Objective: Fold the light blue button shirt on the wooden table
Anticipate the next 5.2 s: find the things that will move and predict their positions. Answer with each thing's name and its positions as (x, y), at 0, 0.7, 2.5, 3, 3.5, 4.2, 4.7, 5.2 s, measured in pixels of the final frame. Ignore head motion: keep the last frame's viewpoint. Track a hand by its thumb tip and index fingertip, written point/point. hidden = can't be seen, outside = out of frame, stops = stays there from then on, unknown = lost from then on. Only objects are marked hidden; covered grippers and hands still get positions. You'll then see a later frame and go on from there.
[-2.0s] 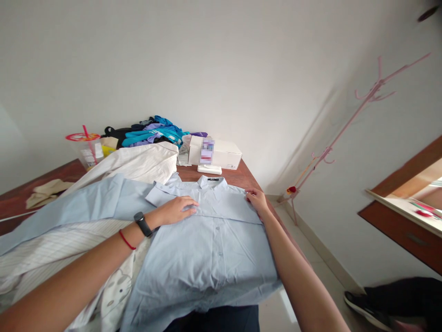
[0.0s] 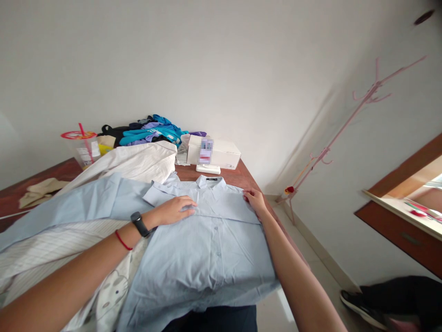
left hand: (196, 211)/(199, 208) (196, 211)/(199, 208) (105, 154)/(95, 162) (101, 220)/(102, 195) unknown

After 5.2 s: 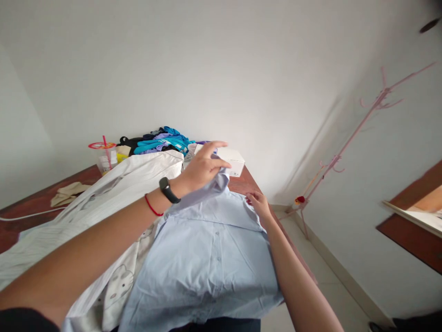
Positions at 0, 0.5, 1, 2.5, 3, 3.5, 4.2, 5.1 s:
left hand: (221, 163)/(231, 169) (218, 221)/(221, 206) (185, 194)/(186, 187) (178, 212)/(198, 204) (157, 218)/(174, 205) (189, 194)/(193, 188) (186, 190)/(187, 193) (200, 222)/(207, 208)
right hand: (248, 194)/(246, 195) (236, 200)/(234, 201) (242, 216)/(241, 216) (275, 193)/(276, 186) (254, 198)/(252, 200) (257, 194)/(257, 194) (274, 190)/(276, 192) (266, 188)/(266, 186)

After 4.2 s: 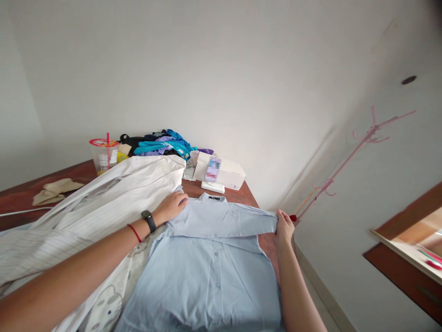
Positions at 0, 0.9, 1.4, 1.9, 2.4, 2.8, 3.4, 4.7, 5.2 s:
left hand: (188, 200)/(188, 203) (200, 238)/(207, 222) (192, 231)/(207, 228) (188, 201)/(197, 208) (186, 208)/(189, 205) (185, 202)/(184, 203) (181, 189)/(173, 195) (151, 232)/(152, 235) (162, 224)/(152, 222)
right hand: (277, 210)/(277, 212) (270, 207)/(269, 205) unknown

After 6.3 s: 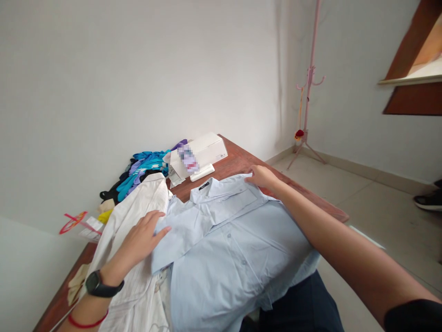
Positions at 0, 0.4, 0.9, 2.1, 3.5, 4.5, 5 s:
light blue button shirt: (224, 248) (224, 248) (225, 248) (231, 241) (234, 237) stops
left hand: (169, 226)/(166, 217) (197, 247)/(196, 222) (207, 231)/(202, 211) (201, 225)/(189, 213) (165, 206)/(167, 209) (196, 240)/(197, 222) (197, 240)/(196, 221)
right hand: (246, 180)/(247, 174) (241, 189)/(238, 181) (244, 182)/(244, 183) (250, 179)/(248, 174) (249, 169)/(249, 165) (249, 172)/(250, 168) (246, 182)/(242, 167)

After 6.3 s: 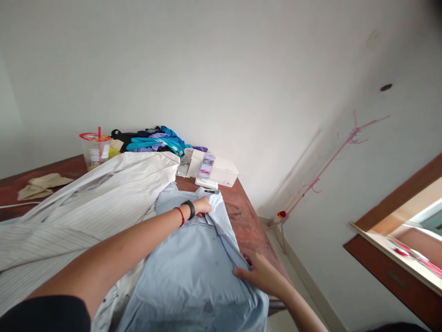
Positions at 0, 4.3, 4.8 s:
light blue button shirt: (199, 258) (194, 248) (195, 247)
right hand: (235, 270)/(236, 261) (219, 207)/(218, 213) (219, 207)/(217, 212)

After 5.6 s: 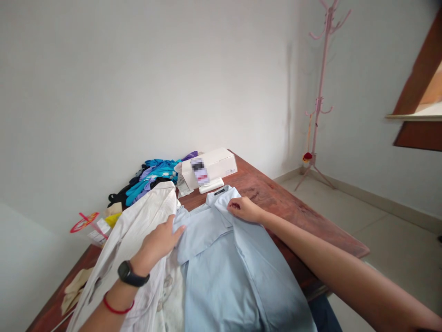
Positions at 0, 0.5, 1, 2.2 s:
light blue button shirt: (233, 262) (234, 264) (235, 265) (245, 267)
left hand: (187, 226)/(178, 219) (188, 232)/(181, 222) (194, 233)/(192, 224) (231, 223)/(212, 203)
right hand: (230, 209)/(229, 212) (230, 221)/(228, 219) (230, 223)/(228, 219) (219, 212)/(233, 226)

